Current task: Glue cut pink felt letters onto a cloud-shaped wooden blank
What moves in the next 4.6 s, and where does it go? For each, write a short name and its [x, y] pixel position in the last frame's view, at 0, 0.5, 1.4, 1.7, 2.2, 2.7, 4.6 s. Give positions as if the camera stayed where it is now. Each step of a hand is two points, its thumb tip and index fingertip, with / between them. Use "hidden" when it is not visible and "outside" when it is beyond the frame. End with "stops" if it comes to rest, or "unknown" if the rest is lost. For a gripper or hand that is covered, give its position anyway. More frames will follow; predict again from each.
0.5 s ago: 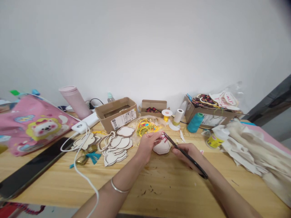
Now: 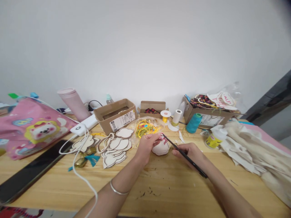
right hand: [171, 151]/[182, 159] [172, 151]/[186, 158] [177, 150]/[174, 158] [179, 149]/[171, 155] [173, 150]/[176, 159] [172, 150]/[181, 159] [178, 151]/[180, 160]

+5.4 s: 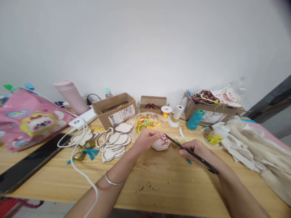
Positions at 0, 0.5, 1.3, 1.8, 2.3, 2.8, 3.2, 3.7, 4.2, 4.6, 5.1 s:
large black scissors: [188, 151] [187, 151] [180, 148] [180, 139] [181, 141] [183, 142] [184, 142] [182, 141] [180, 142] [181, 142] [182, 142]
pink and white felt lettering: [164, 139] [164, 139] [160, 134] [160, 125] [160, 128] [161, 131] [162, 132] [163, 126] stops
left hand: [164, 134]/[163, 141] [163, 132]/[159, 143] [160, 128]/[159, 138] [162, 120]/[160, 127] [161, 122]/[160, 131] [161, 125]/[156, 133] [162, 127]/[158, 135] [163, 123]/[167, 122] [162, 121]/[166, 126] [163, 122]/[166, 127] [164, 123]/[166, 128]
right hand: [177, 152]/[190, 158] [178, 151]/[184, 157] [179, 150]/[172, 151] [177, 133]/[170, 141] [174, 136]/[173, 147] [174, 139]/[184, 147] [175, 141]/[187, 147] [177, 134]/[176, 145] [179, 140]/[172, 145] [183, 138]/[174, 144] [184, 140]/[174, 147]

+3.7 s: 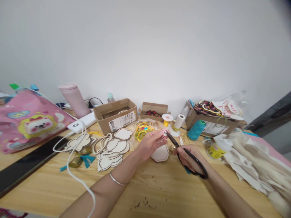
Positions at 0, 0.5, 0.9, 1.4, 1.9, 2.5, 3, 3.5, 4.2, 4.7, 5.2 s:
large black scissors: [183, 153] [181, 154] [183, 155] [184, 155] [185, 155] [187, 156] [187, 155] [188, 157] [189, 156] [188, 156] [187, 158]
pink and white felt lettering: [164, 136] [162, 136] [162, 136] [163, 136] [164, 137] [164, 139] [164, 138] [165, 140] [166, 142] [165, 139] [164, 139]
left hand: [164, 132]/[169, 132] [163, 131]/[167, 135] [164, 132]/[167, 136] [165, 132]/[167, 138] [166, 134]/[168, 138] [165, 136]/[167, 141] [166, 135]/[169, 140] [166, 136]/[169, 141] [167, 138]/[168, 143] [166, 135]/[170, 138] [166, 135]/[169, 138]
right hand: [178, 146]/[177, 157] [180, 152]/[172, 157] [184, 151]/[175, 156] [185, 153]/[175, 159] [180, 150]/[175, 158] [179, 151]/[183, 164] [181, 150]/[179, 160] [180, 151]/[183, 163] [179, 154]/[192, 162] [179, 153]/[188, 163] [182, 167]/[180, 162]

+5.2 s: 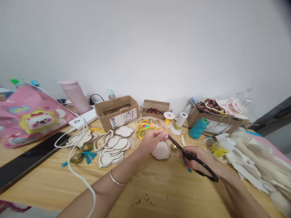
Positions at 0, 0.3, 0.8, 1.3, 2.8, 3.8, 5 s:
large black scissors: [189, 156] [197, 150] [193, 146] [189, 147] [186, 155] [189, 156] [190, 159]
pink and white felt lettering: [166, 137] [168, 138] [175, 146] [165, 137] stops
left hand: [168, 133]/[171, 136] [169, 134]/[172, 136] [177, 139]/[181, 139] [167, 132]/[168, 138] stops
right hand: [184, 165]/[182, 160] [184, 150]/[183, 145] [181, 143]/[182, 138] [183, 142]/[176, 144] [178, 148]/[175, 159] [177, 149]/[180, 160] [181, 163]/[183, 161]

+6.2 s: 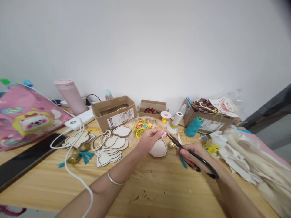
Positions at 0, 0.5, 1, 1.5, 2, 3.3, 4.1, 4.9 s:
left hand: [166, 130]/[167, 137] [166, 131]/[168, 137] [168, 134]/[167, 135] [167, 135]/[163, 133] [168, 136]/[168, 132] [168, 138]/[168, 133] [168, 140]/[169, 134] [168, 139]/[168, 131]
right hand: [180, 149]/[180, 159] [179, 150]/[181, 160] [176, 151]/[181, 160] [177, 151]/[184, 159] [178, 150]/[183, 159] [176, 154]/[190, 159] stops

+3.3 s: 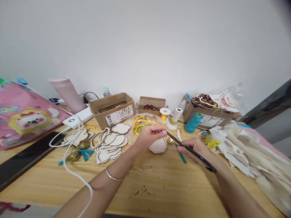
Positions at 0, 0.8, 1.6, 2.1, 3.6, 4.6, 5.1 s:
pink and white felt lettering: [163, 132] [162, 133] [162, 133] [162, 131] [158, 128] [160, 131] [161, 132]
left hand: [167, 134]/[167, 129] [167, 136]/[168, 131] [166, 135]/[167, 127] [163, 129]/[163, 128] [162, 126]/[160, 121] [166, 131]/[164, 126] [166, 132]/[165, 127]
right hand: [175, 150]/[189, 155] [177, 153]/[190, 158] [176, 151]/[190, 157] [175, 145]/[177, 155] [175, 147]/[178, 155] [175, 151]/[185, 157] [176, 150]/[188, 158]

